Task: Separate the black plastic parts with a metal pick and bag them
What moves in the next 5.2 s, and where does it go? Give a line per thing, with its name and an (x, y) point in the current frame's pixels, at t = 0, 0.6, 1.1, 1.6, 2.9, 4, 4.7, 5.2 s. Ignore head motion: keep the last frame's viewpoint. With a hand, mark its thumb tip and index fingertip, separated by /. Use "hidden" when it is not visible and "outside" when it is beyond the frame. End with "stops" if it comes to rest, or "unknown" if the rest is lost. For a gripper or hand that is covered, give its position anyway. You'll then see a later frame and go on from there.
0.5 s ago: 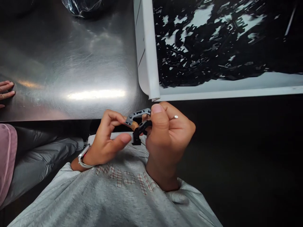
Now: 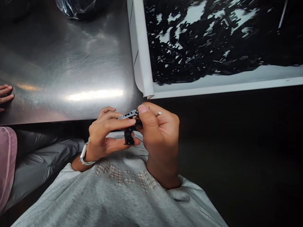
black plastic parts: (130, 125) (120, 120) (125, 120) (123, 116) (131, 118) (135, 116) (133, 118) (130, 119)
thin metal pick: (157, 115) (155, 117) (166, 127) (157, 120) (165, 125) (169, 126) (164, 120) (157, 117)
left hand: (137, 143)/(135, 120) (112, 126)/(120, 119) (112, 105)/(119, 122) (114, 102)/(109, 114) (148, 127)/(127, 124) (137, 123)/(128, 125) (122, 111)/(120, 112) (121, 112)/(125, 112)
right hand: (132, 106)/(145, 130) (131, 106)/(136, 131) (124, 123)/(132, 122) (128, 113)/(133, 121) (129, 110)/(140, 124) (134, 112)/(143, 124) (137, 107)/(143, 123) (135, 110)/(140, 124)

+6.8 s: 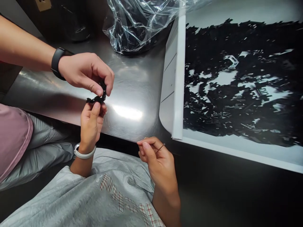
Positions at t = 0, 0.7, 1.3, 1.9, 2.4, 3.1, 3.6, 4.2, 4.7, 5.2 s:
thin metal pick: (159, 149) hidden hidden (167, 167) (176, 173) (173, 157) (190, 156) (175, 153) (176, 151) (179, 154)
black plastic parts: hidden hidden hidden (161, 147) (156, 147) (145, 152) (146, 149) (141, 152) (139, 156) (140, 152)
left hand: (100, 101)/(98, 101) (112, 111)/(111, 113) (113, 114)/(112, 115) (160, 139)/(161, 135) (145, 132)/(138, 136) (143, 143)/(141, 149) (135, 132)/(133, 146) (137, 146)/(126, 155) (135, 149)/(128, 159) (134, 143)/(130, 154)
right hand: (142, 140)/(136, 146) (198, 124)/(196, 118) (178, 122)/(193, 124) (162, 149)/(153, 144) (145, 153)/(148, 154) (139, 150)/(143, 153) (141, 153)/(161, 150) (134, 156)/(141, 144) (138, 147)/(144, 145) (147, 143)/(148, 142)

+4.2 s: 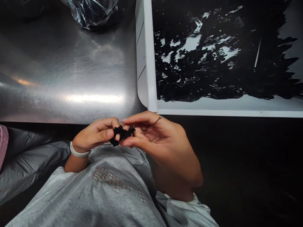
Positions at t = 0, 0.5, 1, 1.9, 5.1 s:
thin metal pick: (151, 125) (152, 124) (155, 126) (188, 151) (185, 150)
black plastic parts: (122, 134) (121, 138) (123, 134) (126, 132) (128, 130)
left hand: (116, 129)/(111, 140) (115, 132)/(113, 144) (115, 126)/(115, 138) (117, 122)/(120, 136) (118, 130)/(127, 139)
right hand: (115, 140)/(121, 126) (118, 129)/(124, 126) (127, 123)/(126, 122) (158, 140)/(146, 136) (143, 134)/(146, 139)

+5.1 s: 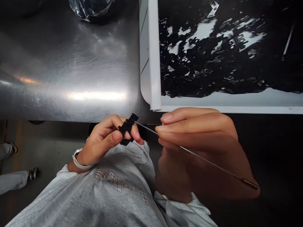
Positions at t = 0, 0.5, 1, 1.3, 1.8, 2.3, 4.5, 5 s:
thin metal pick: (192, 152) (195, 153) (206, 134) (174, 124) (180, 138) (157, 139) (188, 153) (206, 157)
black plastic parts: (128, 128) (129, 129) (131, 136) (134, 139) (132, 132) (135, 131) (132, 125) (134, 128)
left hand: (117, 129)/(127, 138) (116, 129)/(127, 138) (118, 125)/(119, 144) (123, 128)/(121, 144) (123, 120)/(123, 138) (127, 121)/(128, 138) (121, 127)/(132, 136) (124, 128)/(132, 138)
right hand: (144, 133)/(147, 138) (154, 129)/(147, 143) (188, 138)/(160, 129) (139, 134)/(147, 142) (193, 137)/(183, 145) (151, 141)/(139, 138) (135, 122)/(144, 141) (143, 138)/(139, 146)

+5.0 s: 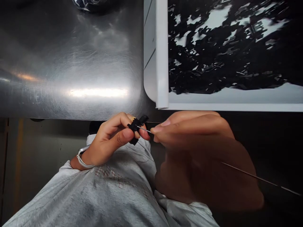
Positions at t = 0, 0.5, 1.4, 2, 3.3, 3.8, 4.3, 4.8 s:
thin metal pick: hidden hidden (172, 122) (178, 126) (173, 117) (152, 130) (161, 156) (167, 159)
black plastic parts: (137, 127) (136, 129) (137, 135) (139, 134) (137, 130) (130, 120) (135, 134) (140, 132)
left hand: (126, 128)/(135, 137) (127, 116)/(124, 135) (129, 122)/(127, 142) (129, 123)/(127, 140) (130, 118)/(132, 135) (122, 111)/(125, 128) (117, 129)/(126, 145) (125, 131)/(132, 130)
right hand: (148, 139)/(142, 148) (184, 123)/(163, 120) (145, 128)/(138, 127) (152, 123)/(145, 125) (153, 116)/(149, 123) (128, 133)/(124, 132) (129, 141)/(125, 146) (135, 141)/(138, 150)

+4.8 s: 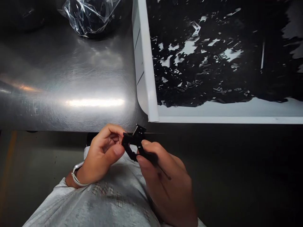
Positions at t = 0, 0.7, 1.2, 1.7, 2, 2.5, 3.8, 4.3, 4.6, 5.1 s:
thin metal pick: (162, 171) (142, 167) (150, 172) (148, 162) (156, 161) (183, 163) (186, 140) (161, 148) (149, 152) (136, 156)
black plastic parts: (136, 144) (129, 142) (126, 152) (129, 139) (133, 138) (135, 136) (64, 75) outside hidden hidden
left hand: (122, 143)/(128, 141) (127, 146)/(132, 135) (128, 145)/(138, 140) (114, 125)/(138, 142) (131, 137)/(150, 149) (135, 144)/(149, 144) (70, 81)/(81, 94) outside outside (184, 69)/(199, 49)
right hand: (132, 153)/(135, 162) (132, 148)/(130, 148) (141, 140)/(130, 132) (137, 139)/(131, 126) (142, 135)/(138, 124) (149, 136)/(139, 121) (156, 131)/(145, 132) unknown

